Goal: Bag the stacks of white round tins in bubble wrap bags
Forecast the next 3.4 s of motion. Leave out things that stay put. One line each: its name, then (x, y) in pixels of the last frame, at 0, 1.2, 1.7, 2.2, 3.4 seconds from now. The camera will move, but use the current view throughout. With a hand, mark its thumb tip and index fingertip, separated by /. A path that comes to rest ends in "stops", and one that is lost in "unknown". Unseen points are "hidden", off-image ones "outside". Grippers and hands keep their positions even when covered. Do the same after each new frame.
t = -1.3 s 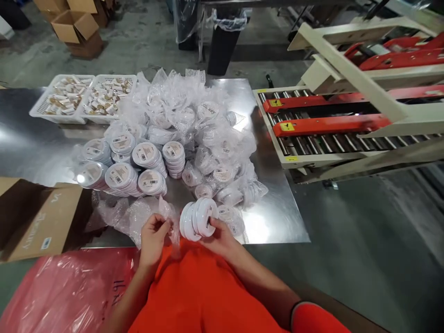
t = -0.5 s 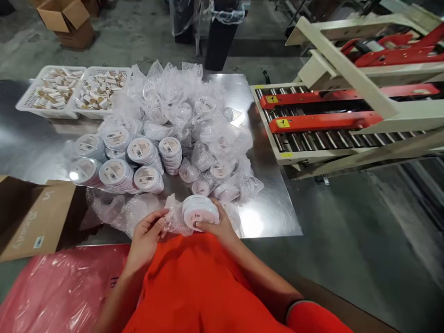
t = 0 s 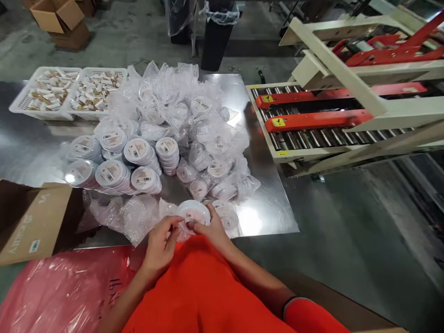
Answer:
stack of white round tins: (194, 216) (192, 219) (200, 202) (197, 202) (186, 216)
bubble wrap bag: (182, 229) (186, 200) (196, 192) (193, 199) (186, 214)
left hand: (176, 225)/(180, 219) (179, 212)/(183, 209) (185, 211)/(188, 212) (193, 211)/(191, 223) (175, 223)/(170, 238)
right hand: (190, 224)/(194, 208) (189, 229)/(194, 199) (195, 207)/(208, 194) unknown

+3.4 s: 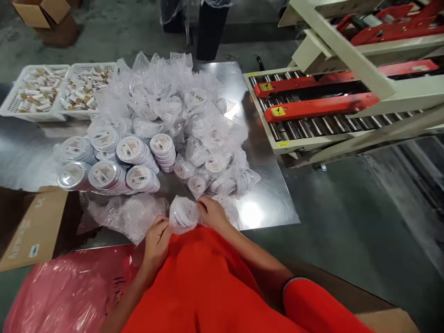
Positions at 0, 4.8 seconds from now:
stack of white round tins: (183, 214) (199, 198)
bubble wrap bag: (183, 212) (199, 198)
left hand: (171, 222)/(167, 238) (140, 202)/(140, 207)
right hand: (199, 204)/(195, 207) (142, 180)/(147, 172)

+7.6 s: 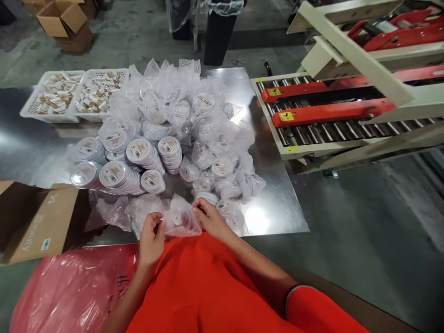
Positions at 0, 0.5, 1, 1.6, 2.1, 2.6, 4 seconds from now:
stack of white round tins: (180, 217) (187, 206) (211, 185) (199, 177) stops
bubble wrap bag: (180, 217) (185, 205) (211, 185) (199, 177) stops
bubble wrap bag: hidden (150, 213) (151, 209) (151, 211) (146, 225) (150, 225) (152, 211)
left hand: (165, 219)/(163, 217) (192, 214)/(191, 206) (155, 218)/(155, 218) (154, 205)/(154, 205) (126, 213)/(136, 216) (120, 223)/(115, 227) (150, 202)/(156, 205)
right hand: (192, 208)/(193, 209) (192, 227)/(191, 225) (215, 176)/(220, 184) (194, 175)/(190, 169) (165, 209)/(163, 213) (159, 213)/(167, 217) (161, 184)/(163, 180)

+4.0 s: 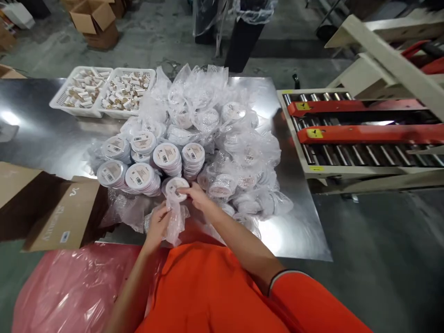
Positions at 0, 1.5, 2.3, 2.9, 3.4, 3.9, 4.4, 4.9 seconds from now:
stack of white round tins: (177, 190) (202, 231) (197, 241) (198, 239) (200, 242) (204, 234) (196, 240) (197, 235)
bubble wrap bag: (175, 220) (189, 236) (192, 243) (198, 231) (200, 234) (200, 225) (196, 238) (198, 230)
left hand: (171, 210)/(176, 213) (185, 234)/(187, 236) (186, 229)/(183, 234) (186, 237)/(185, 241) (188, 239)/(186, 233) (189, 235)/(188, 233) (192, 238)/(195, 239) (182, 228)/(185, 230)
right hand: (182, 192)/(183, 187) (203, 244)/(203, 223) (200, 232)/(204, 237) (211, 228)/(212, 230) (204, 247)/(212, 242) unknown

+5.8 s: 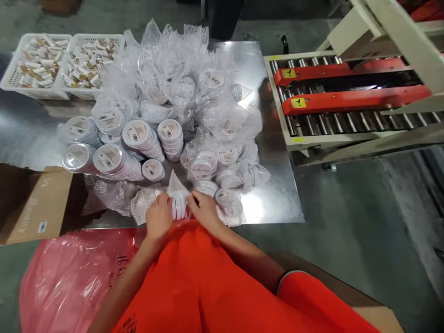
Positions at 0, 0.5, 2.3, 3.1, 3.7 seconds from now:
stack of white round tins: (179, 205) (179, 206) (219, 173) stops
bubble wrap bag: (178, 194) (179, 206) (219, 171) stops
left hand: (169, 200)/(170, 203) (168, 207)/(170, 205) (151, 216)/(154, 218) (129, 217)/(127, 222) (152, 212)/(149, 216)
right hand: (188, 195)/(192, 204) (188, 199)/(188, 202) (155, 197)/(158, 198) (170, 195)/(173, 193) (148, 204)/(154, 210)

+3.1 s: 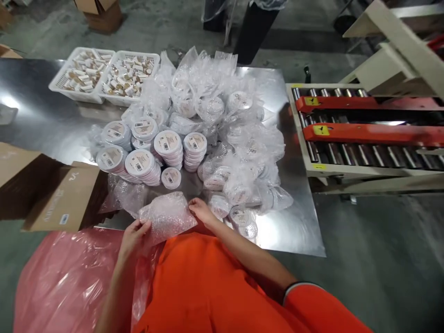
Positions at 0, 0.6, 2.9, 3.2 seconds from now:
bubble wrap bag: (166, 216) (164, 206) (169, 208) (172, 216)
stack of white round tins: (195, 145) (195, 145) (196, 209) (191, 219)
left hand: (147, 222)/(143, 227) (172, 220)/(167, 223) (167, 214)/(169, 226) (173, 217)/(175, 219)
right hand: (188, 205)/(191, 204) (168, 212)/(174, 218) (194, 217)/(199, 202) (189, 231)/(193, 204)

